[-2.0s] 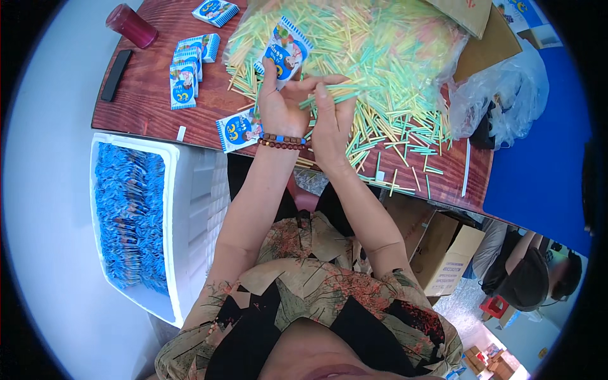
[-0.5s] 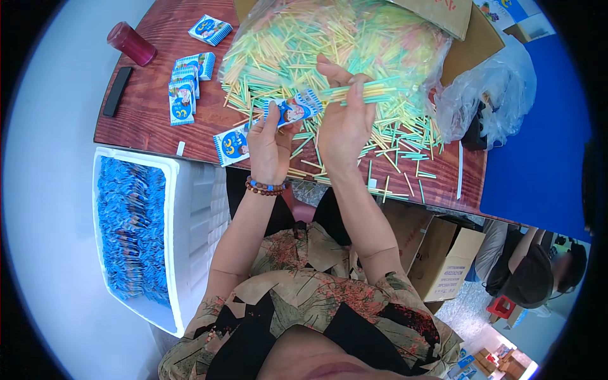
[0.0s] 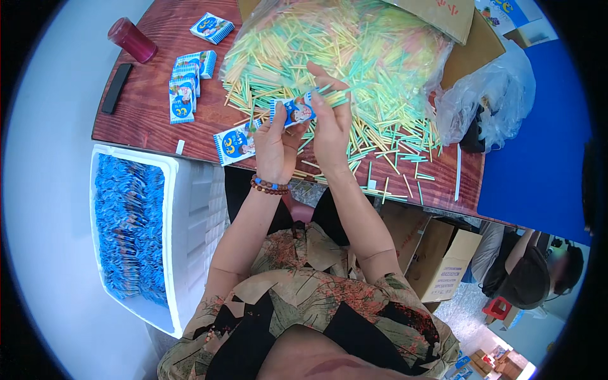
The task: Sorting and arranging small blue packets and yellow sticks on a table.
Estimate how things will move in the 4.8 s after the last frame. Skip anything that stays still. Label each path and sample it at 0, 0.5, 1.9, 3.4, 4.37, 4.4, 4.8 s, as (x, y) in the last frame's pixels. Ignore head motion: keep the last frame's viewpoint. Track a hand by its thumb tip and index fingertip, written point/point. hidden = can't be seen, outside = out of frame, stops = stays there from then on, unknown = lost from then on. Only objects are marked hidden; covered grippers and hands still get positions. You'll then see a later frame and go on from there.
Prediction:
blue candy packet: (294, 111) (303, 107) (274, 114) (181, 110) stops
blue candy packet: (237, 143) (237, 143) (237, 143) (237, 143) (235, 134) (237, 134) (254, 144)
left hand: (278, 107)/(291, 108) (283, 104)/(298, 103) (257, 115)/(270, 106) (227, 139)/(205, 127) (222, 130)/(215, 121) (223, 131)/(218, 122) (234, 140)/(237, 135)
right hand: (327, 92)/(314, 79) (330, 86)/(318, 67) (301, 108)/(298, 96) (237, 108)/(237, 98) (253, 118)/(251, 113) (253, 120)/(252, 116) (267, 134)/(267, 137)

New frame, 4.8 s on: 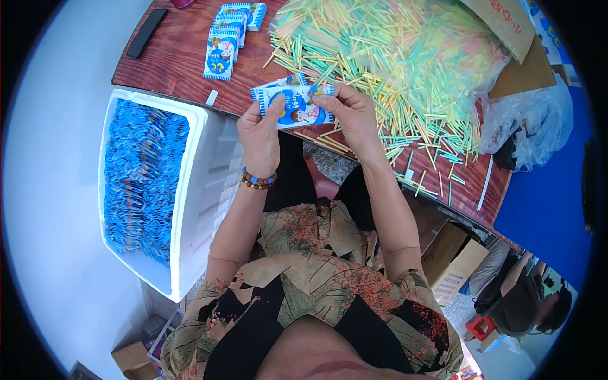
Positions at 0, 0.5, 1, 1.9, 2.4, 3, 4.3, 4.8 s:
blue candy packet: (298, 106) (306, 111) (303, 116) (283, 108) (283, 108) (285, 105) (315, 92) (331, 90)
bunch of yellow and green sticks: hidden hidden hidden hidden hidden hidden (375, 62) (394, 72)
left hand: (278, 98)/(282, 94) (276, 99)/(290, 99) (274, 107)/(287, 106) (251, 107)/(267, 105) (253, 106)/(268, 103) (256, 106)/(270, 105) (285, 88)/(299, 85) (304, 84)/(317, 88)
right hand: (317, 99)/(316, 102) (332, 129)/(335, 109) (387, 121)/(385, 113) (343, 101)/(337, 74) (349, 84)/(346, 74) (347, 87)/(347, 75) (385, 49)/(370, 48) (408, 63)/(396, 55)

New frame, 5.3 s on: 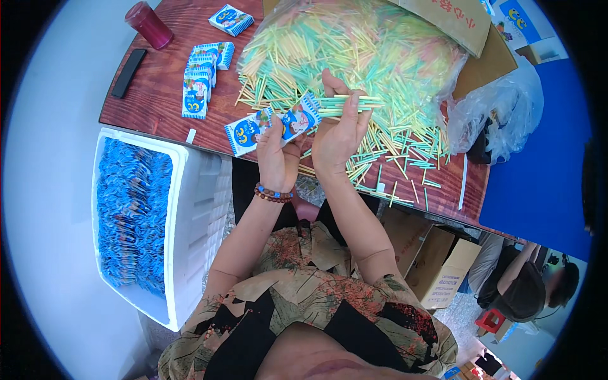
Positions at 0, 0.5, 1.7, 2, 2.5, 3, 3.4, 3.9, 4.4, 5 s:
blue candy packet: (296, 120) (294, 115) (261, 95) (206, 109) (193, 100) stops
blue candy packet: (249, 132) (249, 132) (249, 132) (249, 132) (249, 132) (253, 129) (243, 114) (281, 131) (276, 142) (275, 144)
bunch of yellow and green sticks: (346, 105) (336, 89) hidden hidden hidden hidden hidden hidden hidden hidden
left hand: (276, 117)/(287, 118) (272, 108)/(286, 105) (252, 101)/(256, 90) (197, 114)/(207, 96) (198, 118)/(181, 114) (246, 126)/(230, 121) (225, 119)/(218, 117) (266, 126)/(262, 112) (253, 133)/(260, 127) (247, 131)/(260, 127)
right hand: (357, 95)/(350, 85) (332, 85)/(321, 76) (274, 94)/(271, 88) (221, 99)/(220, 101) (209, 82)/(214, 86) (326, 119)/(331, 114) (332, 114)/(334, 111) (289, 121)/(287, 119) (291, 139)/(289, 137) (285, 162)/(286, 144)

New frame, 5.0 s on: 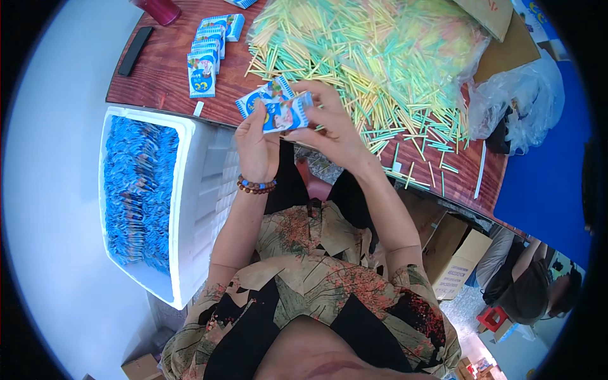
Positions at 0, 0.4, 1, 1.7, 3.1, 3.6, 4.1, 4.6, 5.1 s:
blue candy packet: (284, 115) (256, 109) (238, 109) (267, 91) (311, 78) (286, 65) (259, 66) (208, 76) (207, 81)
left hand: (256, 104)/(269, 100) (233, 111)/(249, 106) (232, 112)/(248, 107) (250, 93)/(265, 91) (283, 78)/(298, 77) (270, 74)/(286, 64) (272, 76)/(273, 65) (237, 78)/(241, 70) (237, 81)/(246, 71)
right hand: (295, 136)/(296, 117) (300, 67)/(304, 62) (296, 56)/(298, 50) (333, 36)/(325, 35) (354, 52)/(344, 47) (340, 67)/(341, 62) (288, 66)/(289, 59) (264, 58)/(262, 53) (273, 59)/(264, 52)

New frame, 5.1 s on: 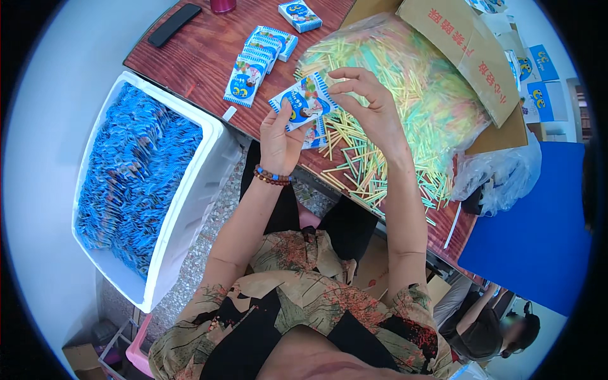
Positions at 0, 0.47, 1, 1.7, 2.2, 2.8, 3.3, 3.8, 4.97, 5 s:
blue candy packet: (303, 102) (305, 102) (296, 102) (257, 94) (282, 107) (288, 113) (278, 103) (243, 92) stops
blue candy packet: (313, 134) (313, 134) (313, 134) (313, 134) (313, 134) (313, 134) (313, 134) (313, 134) (322, 145) (322, 145)
left hand: (286, 102)/(296, 95) (287, 101)/(297, 95) (284, 101)/(290, 96) (249, 101)/(248, 94) (257, 103)/(274, 98) (266, 104)/(285, 99) (258, 106)/(265, 98) (266, 110)/(235, 93) (283, 125)/(275, 118) (282, 123)/(275, 117)
right hand: (336, 98)/(330, 89) (337, 94)/(327, 88) (319, 94)/(312, 94) (363, 125)/(364, 126) (378, 101)/(374, 101) (337, 96)/(337, 93) (289, 105)/(289, 101) (264, 68)/(267, 62) (341, 146)/(335, 134) (341, 145)/(335, 133)

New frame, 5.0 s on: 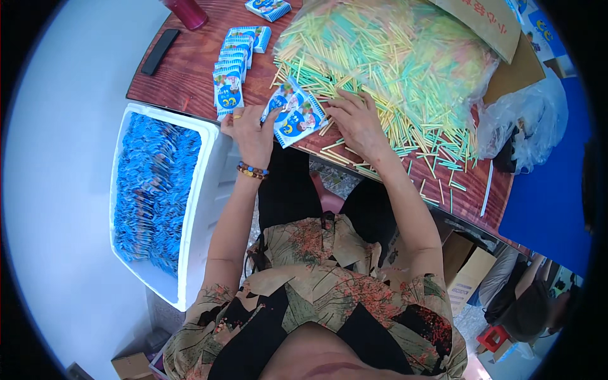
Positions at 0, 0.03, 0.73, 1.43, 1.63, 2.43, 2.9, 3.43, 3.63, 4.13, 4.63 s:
blue candy packet: (299, 122) (298, 121) (304, 124) (315, 137) (319, 139) (302, 129) (306, 130) (310, 124) (331, 119) (352, 115) (354, 108)
left hand: (276, 112)/(267, 108) (274, 111)/(266, 107) (291, 120)/(295, 112) (287, 126)/(299, 126) (291, 125)/(303, 130) (275, 126)/(286, 126) (278, 126)/(290, 126) (283, 120)/(293, 119) (302, 113)/(312, 117) (325, 107)/(336, 112) (334, 102)/(347, 101)
right hand: (341, 120)/(330, 109) (340, 119)/(330, 108) (323, 123)/(322, 122) (338, 152)/(342, 136) (322, 166)/(318, 145) (374, 108)/(382, 95) (381, 106)/(386, 96) (394, 95)/(392, 93) (409, 88)/(401, 83) (420, 95)/(409, 85) (396, 94)/(383, 80)

